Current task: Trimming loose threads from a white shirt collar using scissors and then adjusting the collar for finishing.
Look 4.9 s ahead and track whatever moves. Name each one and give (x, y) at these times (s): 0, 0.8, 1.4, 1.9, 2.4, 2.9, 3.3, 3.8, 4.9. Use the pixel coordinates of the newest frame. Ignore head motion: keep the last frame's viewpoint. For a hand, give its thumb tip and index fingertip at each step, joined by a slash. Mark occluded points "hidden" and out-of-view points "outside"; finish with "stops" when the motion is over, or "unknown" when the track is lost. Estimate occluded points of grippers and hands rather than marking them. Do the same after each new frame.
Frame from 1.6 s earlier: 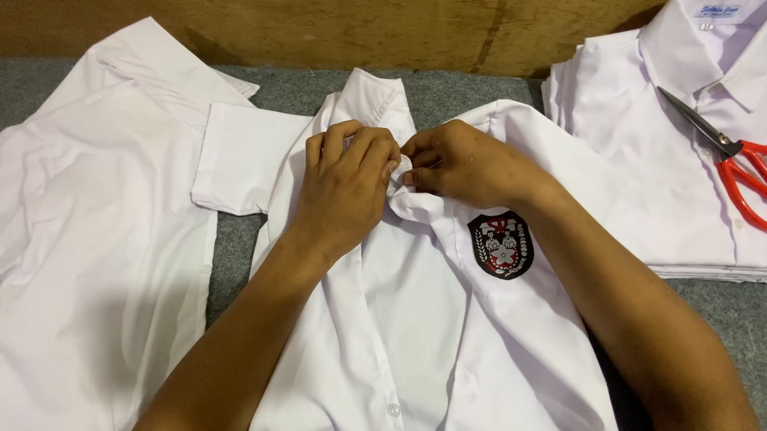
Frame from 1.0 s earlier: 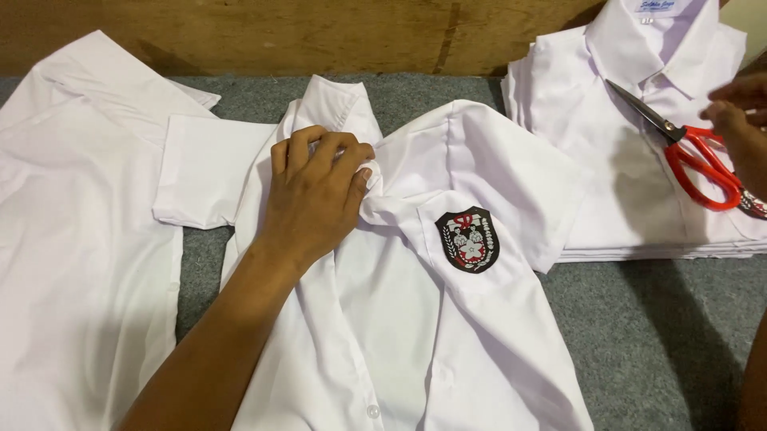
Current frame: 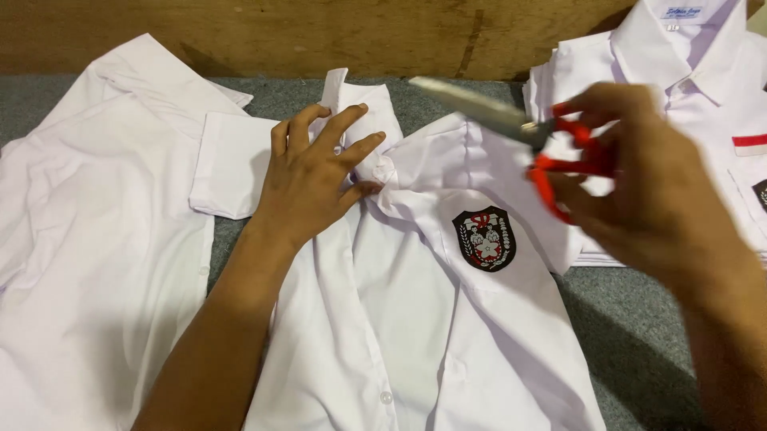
red-handled scissors: (537, 134) (477, 186) (484, 185) (487, 187) (492, 184) (504, 174) (511, 173) (516, 174) (495, 197)
white short-sleeved shirt with pocket badge: (405, 287) (400, 276) (400, 275) (404, 273) (404, 272) (405, 275) stops
left hand: (374, 182)/(379, 137) (378, 168)/(375, 154) (375, 161)/(380, 150) (387, 166)/(391, 159) (390, 171)/(410, 160) (436, 216)/(436, 207) (454, 230)/(450, 193) (449, 220)/(447, 204) (438, 203)/(453, 206)
right hand: (551, 181)/(586, 109) (498, 216)/(498, 176) (505, 218)/(504, 176) (488, 218)/(506, 171) (486, 222)/(515, 180) (460, 232)/(511, 187) (465, 227)/(510, 183) (469, 225)/(507, 201) (461, 235)/(510, 178)

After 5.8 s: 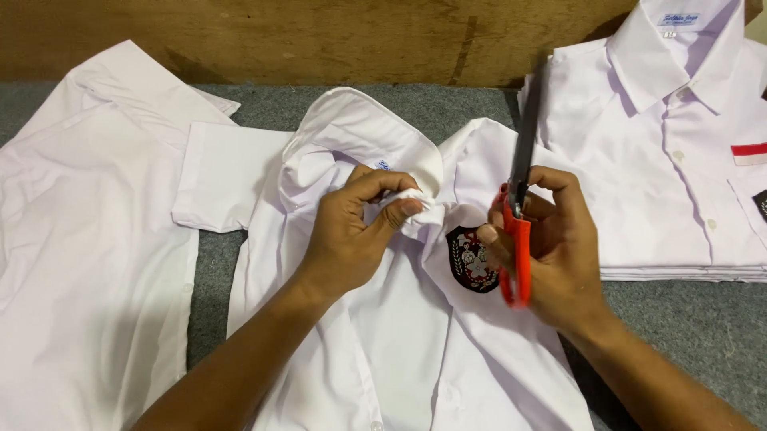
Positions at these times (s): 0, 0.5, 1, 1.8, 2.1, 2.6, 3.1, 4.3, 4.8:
red-handled scissors: (516, 201) (490, 220) (489, 226) (488, 227) (487, 226) (487, 223) (496, 227) stops
left hand: (417, 202)/(418, 192) (379, 175)/(386, 179) (375, 170)/(380, 172) (384, 177)/(384, 183) (384, 176)/(384, 185) (386, 177)/(386, 183) (389, 182)/(390, 174) (396, 189)/(396, 181) (397, 188)/(397, 183)
right hand: (478, 233)/(513, 184) (497, 249)/(485, 202) (502, 255)/(486, 204) (508, 258)/(492, 210) (510, 256)/(493, 209) (507, 255)/(491, 209) (510, 255)/(495, 213) (515, 262)/(494, 215) (510, 256)/(495, 212)

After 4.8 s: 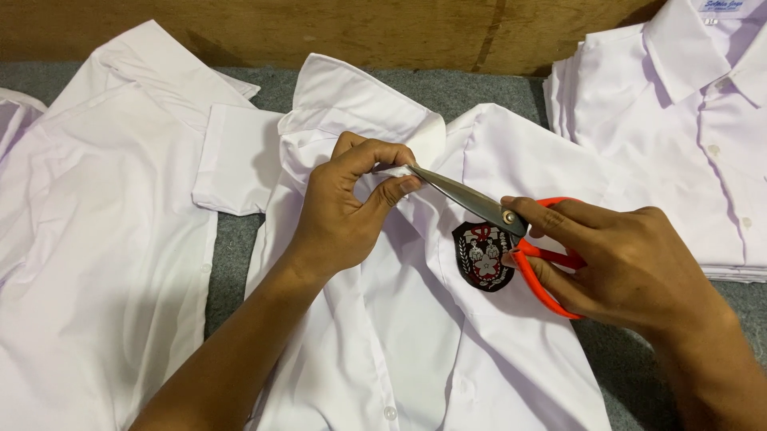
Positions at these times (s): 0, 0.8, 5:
left hand: (417, 177)/(417, 172) (417, 179)/(417, 167) (402, 182)/(395, 158)

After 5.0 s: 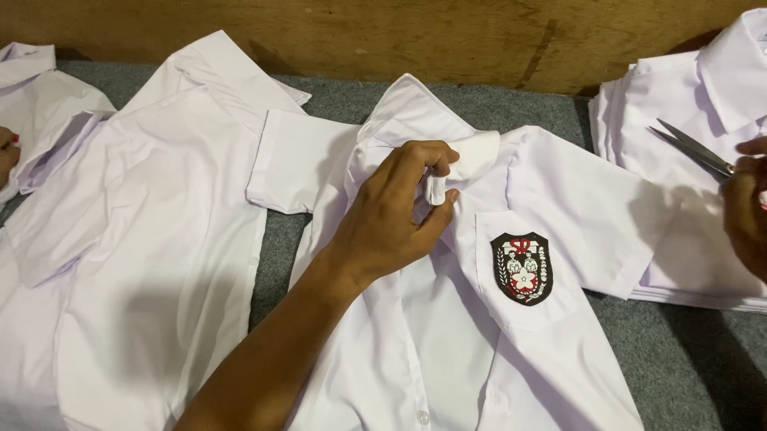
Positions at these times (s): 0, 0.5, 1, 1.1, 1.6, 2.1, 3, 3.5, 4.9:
left hand: (449, 193)/(446, 170) (463, 200)/(443, 182) (448, 205)/(463, 193) (447, 201)/(460, 192) (459, 195)/(462, 201) (466, 198)/(466, 196) (466, 198)/(472, 193) (460, 190)/(467, 188) (456, 189)/(463, 183)

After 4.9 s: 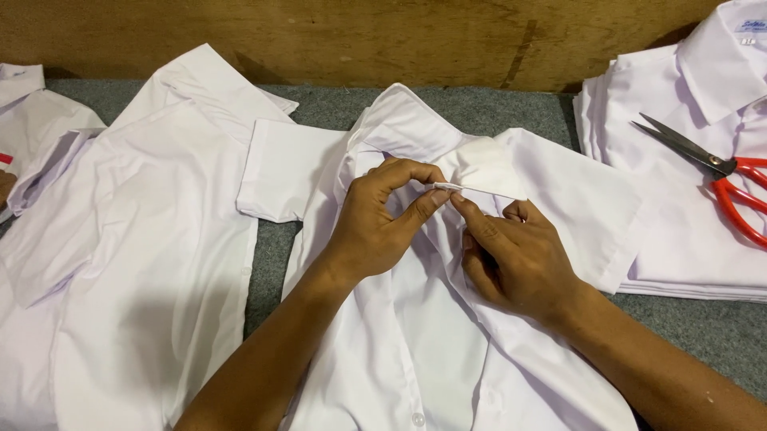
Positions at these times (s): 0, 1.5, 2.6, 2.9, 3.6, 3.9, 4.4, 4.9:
left hand: (441, 189)/(448, 183) (454, 211)/(455, 202) (456, 214)/(463, 211) (454, 215)/(461, 215) (457, 217)/(464, 207) (459, 222)/(465, 215) (450, 236)/(450, 228) (295, 187)/(139, 116)
right hand: (477, 238)/(456, 193) (483, 217)/(469, 203) (481, 219)/(464, 216) (474, 225)/(462, 216) (480, 214)/(465, 209) (476, 216)/(466, 207) (463, 231)/(455, 227) (486, 212)/(481, 225)

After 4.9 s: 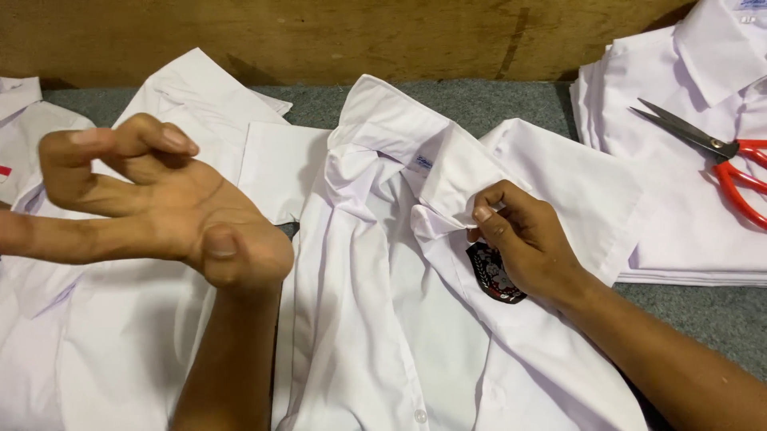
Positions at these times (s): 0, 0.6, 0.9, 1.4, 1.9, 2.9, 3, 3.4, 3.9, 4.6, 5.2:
white short-sleeved shirt with pocket badge: (436, 287) (439, 285) (436, 281) (435, 249) (431, 255) (429, 256) (429, 256) (429, 260) stops
left hand: (282, 193)/(119, 130) (359, 165)/(351, 146) (330, 147)/(333, 133) (267, 101)/(263, 98) (305, 113)/(303, 107) (332, 126)/(323, 113) (337, 128)/(328, 117) (356, 138)/(344, 126) (368, 147)/(357, 131) (361, 144)/(351, 125) (294, 128)/(285, 100)
right hand: (480, 209)/(477, 222) (528, 189)/(549, 169) (577, 149)/(608, 129) (628, 42)/(632, 37) (569, 59)/(586, 70) (575, 46)/(593, 50) (570, 47)/(586, 52) (557, 53)/(572, 60) (551, 60)/(565, 67) (552, 60)/(565, 70) (576, 60)/(587, 61)

